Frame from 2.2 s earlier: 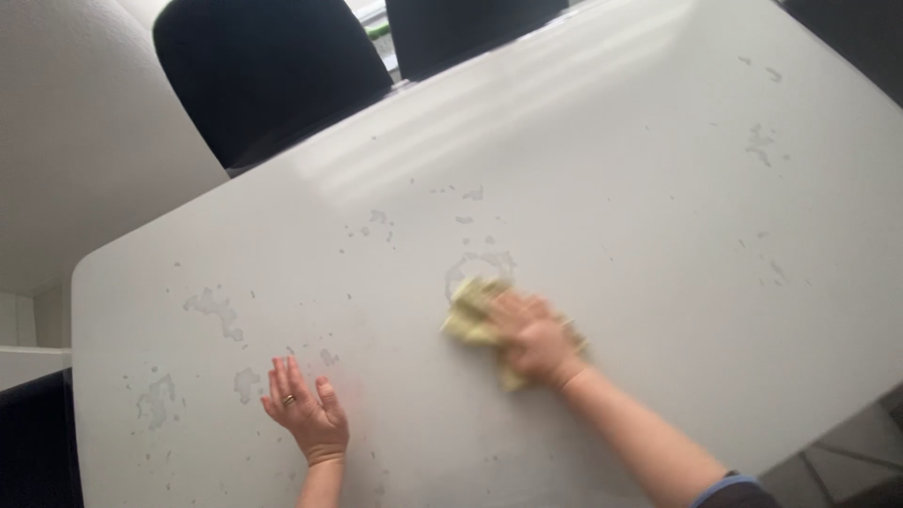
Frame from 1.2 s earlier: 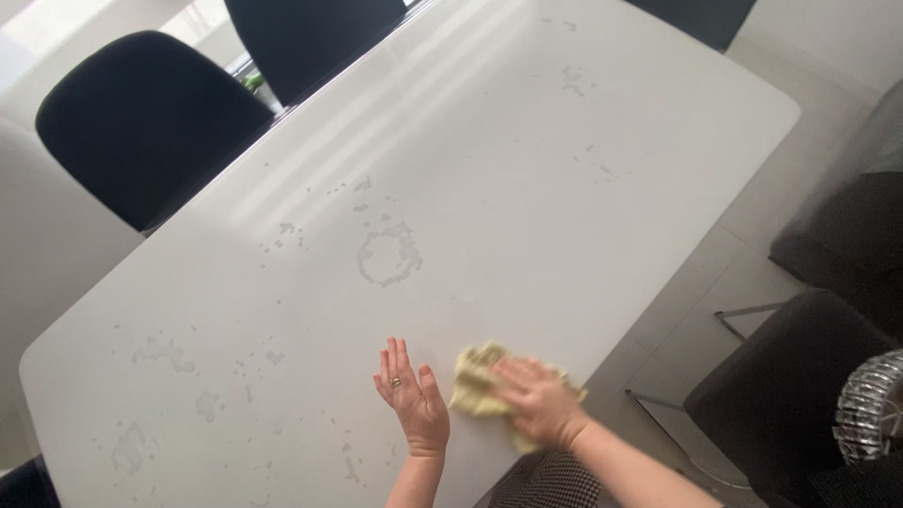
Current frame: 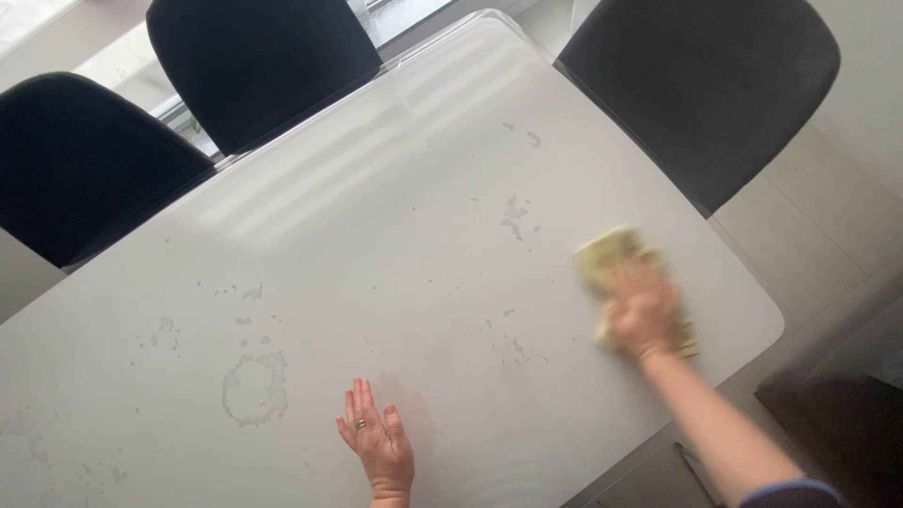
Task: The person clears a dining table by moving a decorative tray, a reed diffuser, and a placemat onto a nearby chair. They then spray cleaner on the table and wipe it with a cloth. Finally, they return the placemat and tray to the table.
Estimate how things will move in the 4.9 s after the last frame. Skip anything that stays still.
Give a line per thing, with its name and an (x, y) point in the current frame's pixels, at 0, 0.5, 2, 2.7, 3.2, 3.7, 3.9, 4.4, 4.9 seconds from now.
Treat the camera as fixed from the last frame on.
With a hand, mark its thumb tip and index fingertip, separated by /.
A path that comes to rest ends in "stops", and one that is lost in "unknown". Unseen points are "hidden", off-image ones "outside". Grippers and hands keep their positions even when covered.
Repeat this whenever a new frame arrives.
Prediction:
yellow-green cleaning cloth: (629, 282) (494, 289) (584, 151) (441, 269) (493, 113) (256, 245) (317, 143) (526, 63) (664, 200)
left hand: (387, 411)/(363, 384) (360, 383)/(335, 362) (321, 379)/(285, 362) (298, 327)/(262, 311) (310, 308)/(275, 292) (313, 316)/(275, 299) (310, 320)/(274, 302) (304, 321)/(272, 302) (299, 315)/(262, 298)
right hand: (609, 306)/(612, 265) (500, 308)/(473, 283) (570, 160)/(581, 128) (452, 287)/(427, 254) (475, 119)/(486, 87) (259, 254)/(238, 242) (320, 157)/(296, 134) (515, 69)/(527, 48) (640, 202)/(665, 190)

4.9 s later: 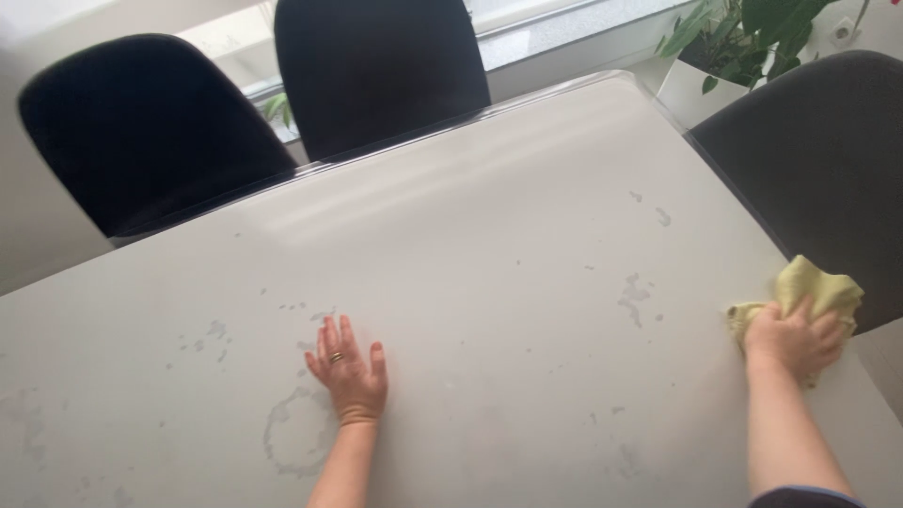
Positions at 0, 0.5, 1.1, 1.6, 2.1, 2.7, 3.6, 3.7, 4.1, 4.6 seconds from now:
yellow-green cleaning cloth: (801, 308) (366, 401) (629, 328) outside (643, 305) (389, 416) (248, 338) (253, 331) (498, 157) (480, 291)
left hand: (378, 347)/(343, 321) (348, 469)/(313, 435) outside (301, 505)/(270, 474) (306, 442)/(269, 420) (306, 448)/(264, 427) stops
right hand: (773, 304)/(800, 296) (367, 436)/(342, 400) (600, 332)/(613, 295) outside (616, 314)/(642, 289) (399, 438)/(363, 406) (258, 358)/(223, 340) (262, 349)/(234, 330) (492, 173)/(489, 142) (465, 318)/(462, 277)

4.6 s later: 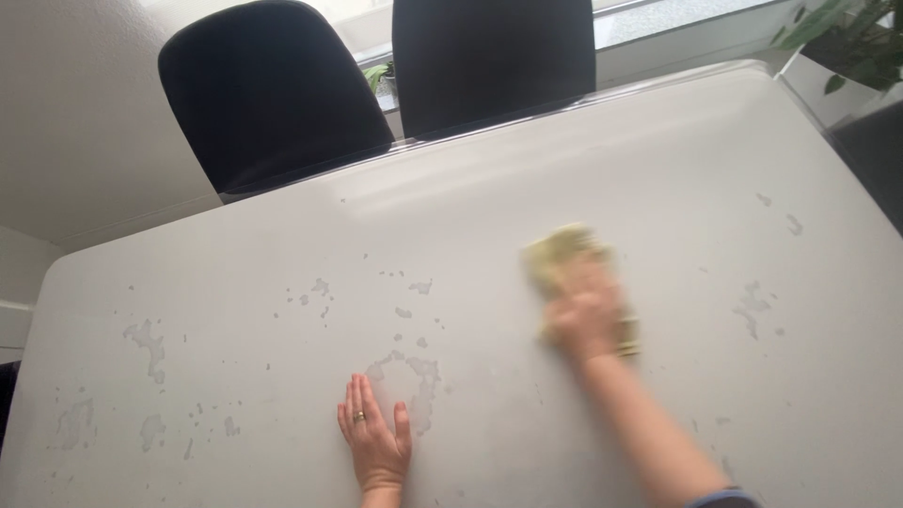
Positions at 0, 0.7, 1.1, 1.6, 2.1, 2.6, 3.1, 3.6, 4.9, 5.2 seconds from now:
yellow-green cleaning cloth: (578, 279) (834, 339) (722, 431) (625, 431) outside outside outside outside outside outside
left hand: (398, 407)/(362, 380) (434, 435)/(405, 398) (449, 465)/(422, 423) (520, 441)/(490, 393) (543, 440)/(511, 393) outside outside outside outside outside
right hand: (558, 304)/(562, 263) (819, 359)/(837, 315) (687, 451)/(707, 408) (625, 458)/(606, 422) outside outside outside outside outside outside

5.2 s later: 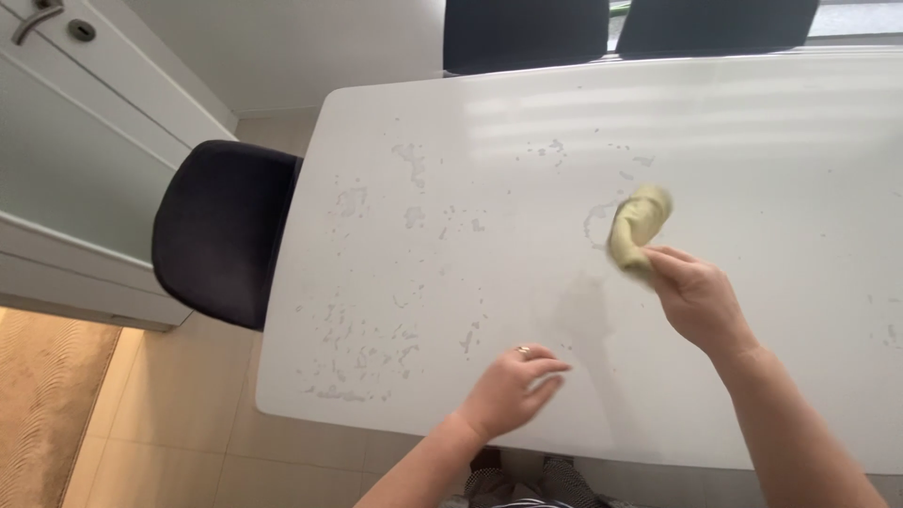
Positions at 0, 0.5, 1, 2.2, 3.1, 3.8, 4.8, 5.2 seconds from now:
yellow-green cleaning cloth: (638, 230) (622, 277) (411, 296) (402, 330) (344, 196) (607, 195) (314, 202) (414, 297)
clear plastic table cover: (635, 268) (635, 268) (635, 268) (635, 268) (635, 268) (635, 268) (635, 268) (425, 210)
left hand: (561, 378)/(569, 367) (412, 342)/(420, 339) (354, 334)/(345, 320) (338, 319)/(313, 303) (266, 278)/(263, 261) (322, 224)/(306, 203) (292, 223)/(270, 210) (278, 276)/(280, 282)
right hand: (647, 270)/(632, 265) (597, 300)/(616, 261) (394, 323)/(393, 282) (393, 356)/(370, 325) (333, 209)/(339, 180) (609, 174)/(621, 200) (296, 217)/(294, 192) (398, 312)/(402, 280)

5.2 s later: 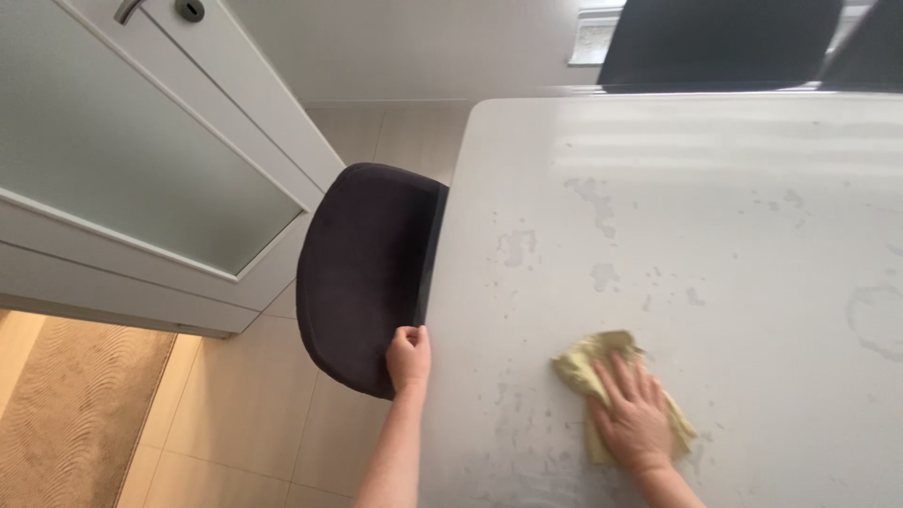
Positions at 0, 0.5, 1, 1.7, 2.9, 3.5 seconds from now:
yellow-green cleaning cloth: (615, 387) (861, 481) outside outside outside (590, 485)
clear plastic table cover: (755, 325) (858, 371) outside (821, 343) outside outside
left hand: (421, 329)/(420, 335) (445, 294)/(427, 323) (457, 226)/(424, 284) (398, 394)/(387, 408) (463, 460)/(465, 439) (546, 440)/(557, 436)
right hand: (590, 401)/(595, 361) (881, 498)/(897, 483) outside outside outside outside/(610, 507)

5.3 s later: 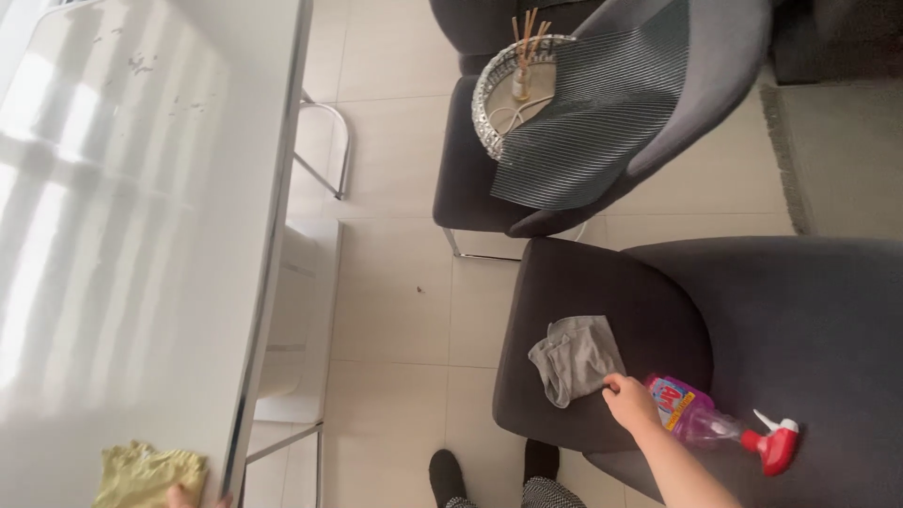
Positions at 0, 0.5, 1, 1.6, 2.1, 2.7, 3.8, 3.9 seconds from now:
yellow-green cleaning cloth: (150, 476) (280, 461) (482, 344) (568, 324) (568, 324) hidden hidden hidden
dark ribbed placemat: (593, 120) (593, 120) (593, 120) (593, 120) (606, 125) (249, 156) (236, 275) (228, 271)
left hand: (219, 484)/(184, 474) (308, 467)/(298, 455) (384, 407)/(399, 384) (329, 293)/(344, 285) (367, 201)/(384, 207) (49, 121)/(60, 116) (71, 411)/(78, 417) (63, 406)/(71, 412)
right hand: (608, 391)/(603, 383) (441, 437)/(439, 434) (485, 360)/(492, 354) (598, 196)/(591, 234) (578, 60)/(574, 71) (132, 111)/(68, 177) (183, 235)/(200, 232) (171, 228)/(188, 222)

